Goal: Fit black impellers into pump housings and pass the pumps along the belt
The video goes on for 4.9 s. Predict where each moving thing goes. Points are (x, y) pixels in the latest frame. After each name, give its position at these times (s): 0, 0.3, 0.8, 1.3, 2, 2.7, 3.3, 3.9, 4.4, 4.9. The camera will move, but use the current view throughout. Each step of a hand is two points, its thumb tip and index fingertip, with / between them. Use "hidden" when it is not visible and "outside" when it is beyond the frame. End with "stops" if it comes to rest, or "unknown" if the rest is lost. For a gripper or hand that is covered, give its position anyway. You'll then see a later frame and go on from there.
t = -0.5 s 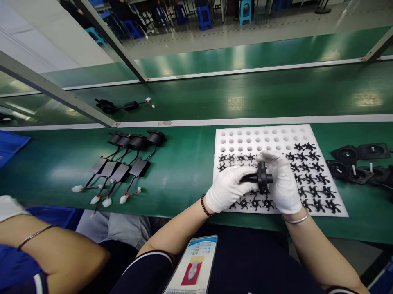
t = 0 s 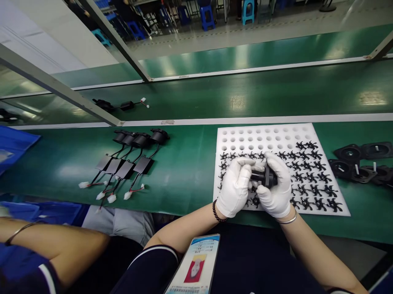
black pump housing cover: (269, 176) (275, 174) (231, 165) (152, 150) (157, 107) (185, 81) (101, 109) stops
black pump body with cable: (160, 136) (160, 136) (160, 136) (152, 132) (136, 119) (184, 86) (107, 112) stops
black pump housing cover: (349, 153) (349, 153) (349, 153) (349, 153) (349, 153) (349, 153) (346, 151) outside (385, 165) (318, 152)
black impeller: hidden hidden hidden hidden hidden hidden hidden (312, 140) (285, 170) (267, 178)
left hand: (253, 165)/(255, 164) (258, 185)/(256, 150) (175, 146)/(167, 139) (172, 136)/(165, 131) (193, 129)/(180, 110) (200, 96)/(188, 89) (249, 119)/(251, 115) (305, 140)/(301, 144) (293, 187)/(282, 164) (267, 181)/(266, 170)
right hand: (257, 187)/(269, 160) (294, 160)/(271, 157) unknown

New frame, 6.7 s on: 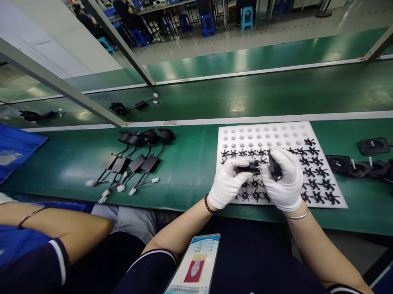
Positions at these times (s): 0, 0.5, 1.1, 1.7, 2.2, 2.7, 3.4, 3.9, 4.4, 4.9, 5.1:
black pump housing cover: (274, 166) (275, 168) (304, 147) (161, 123) (172, 105) (197, 66) (197, 91) stops
black pump body with cable: (166, 136) (166, 136) (166, 136) (169, 131) (169, 116) (196, 72) (200, 95) stops
black pump housing cover: (374, 147) (374, 147) (374, 147) (374, 147) (374, 147) (374, 147) (368, 147) (358, 143) (341, 137) (309, 140) (289, 136)
black impeller: hidden hidden hidden hidden hidden hidden (307, 146) (303, 143) (285, 145) (269, 165) (260, 163)
left hand: (253, 173)/(248, 165) (263, 180)/(256, 154) (185, 141)/(173, 128) (174, 135)/(173, 129) (189, 124)/(182, 108) (216, 81)/(202, 71) (247, 117)/(246, 110) (317, 144)/(311, 141) (289, 145)/(281, 145) (278, 174)/(261, 159) (266, 165)/(259, 156)
right hand: (264, 166)/(274, 150) (272, 165)/(263, 153) (293, 145)/(284, 144) (241, 129)/(232, 131) (189, 126)/(196, 100) (232, 86)/(234, 84) (363, 145)/(372, 139) unknown

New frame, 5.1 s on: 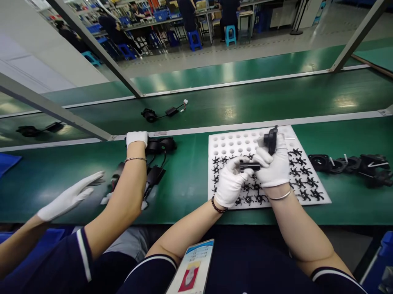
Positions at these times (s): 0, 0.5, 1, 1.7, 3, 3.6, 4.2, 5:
black pump housing cover: (271, 140) (260, 140) (202, 161) hidden (128, 159) (136, 142) (179, 115) (193, 107)
black impeller: (250, 167) (230, 165) (235, 169) (238, 171) hidden hidden hidden hidden
black pump body with cable: (166, 145) (166, 145) (166, 145) (166, 145) (155, 139) (131, 149) (99, 47) (196, 110)
left hand: (253, 169)/(247, 160) (242, 168)/(233, 159) (231, 175)/(233, 162) (232, 175)/(235, 164) (164, 135)/(166, 134) (155, 142)/(167, 137) unknown
right hand: (279, 127)/(271, 135) (280, 140)/(276, 134) (242, 176)/(249, 149) (247, 177)/(256, 150) (224, 162)/(225, 149) (178, 138)/(183, 120) (202, 115)/(205, 110) (298, 128)/(295, 124)

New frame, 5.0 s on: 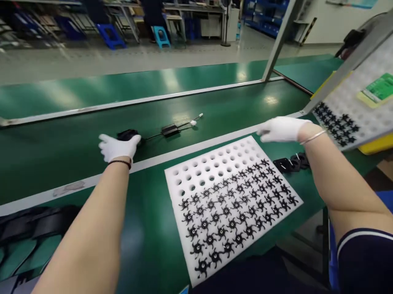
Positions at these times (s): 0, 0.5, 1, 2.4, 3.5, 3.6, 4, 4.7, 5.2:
black pump housing cover: hidden hidden (311, 193) (257, 234) (256, 293) outside outside outside (242, 240)
black impeller: (185, 203) (185, 203) (183, 204) (228, 247) (195, 257) (194, 257) (210, 269) (213, 264) hidden
left hand: (144, 136)/(110, 131) (177, 209)/(180, 210) (180, 206)/(183, 208) (223, 250)/(223, 233) (214, 254)/(191, 221) (209, 251)/(196, 230) (213, 264)/(211, 251) (216, 265)/(209, 247) (226, 253)/(200, 220)

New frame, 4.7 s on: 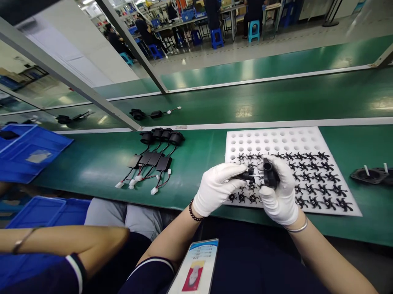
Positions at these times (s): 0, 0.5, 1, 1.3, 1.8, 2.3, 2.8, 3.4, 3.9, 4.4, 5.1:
black pump housing cover: (270, 173) (266, 165) (258, 148) (238, 148) (206, 127) (205, 34) (229, 100) (131, 111) stops
black pump body with cable: (176, 138) (176, 138) (173, 135) (175, 133) (196, 142) (198, 55) (228, 106) (215, 108) (136, 113) stops
black pump housing cover: (367, 176) (367, 176) (367, 176) (367, 176) (367, 176) (367, 176) (367, 176) (367, 175) (364, 168) (359, 154) (280, 146)
black impeller: hidden hidden hidden hidden hidden hidden (233, 166) (233, 166) (232, 165) (229, 156) (254, 177)
left hand: (246, 181)/(247, 168) (254, 184)/(246, 152) (190, 139)/(178, 133) (178, 129)/(176, 131) (178, 135)/(190, 136) (192, 50)/(174, 34) (237, 104)/(228, 99) (234, 117)/(230, 106) (228, 167)/(230, 166) (223, 157)/(225, 159) (260, 184)/(258, 168)

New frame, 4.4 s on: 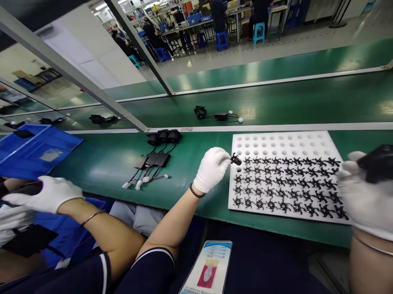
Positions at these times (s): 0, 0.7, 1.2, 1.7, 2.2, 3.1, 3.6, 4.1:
black pump housing cover: (378, 164) (293, 153) (306, 141) (285, 155) (286, 182) (269, 177) (290, 161) (287, 160)
black impeller: (236, 160) (263, 184) (259, 179) (259, 184) (251, 178) (258, 178) hidden hidden
left hand: (230, 161)/(232, 163) (269, 190)/(267, 174) (257, 178)/(259, 182) (269, 192)/(258, 177) (250, 181)/(256, 171) (262, 182)/(267, 169) (248, 202)/(249, 176) (182, 133)/(172, 132)
right hand: outside/(366, 141) (316, 147)/(278, 161) (313, 136)/(297, 144) (305, 147)/(273, 161) (294, 181)/(275, 178) (269, 175)/(261, 163) (302, 150)/(288, 152) (295, 154)/(287, 148)

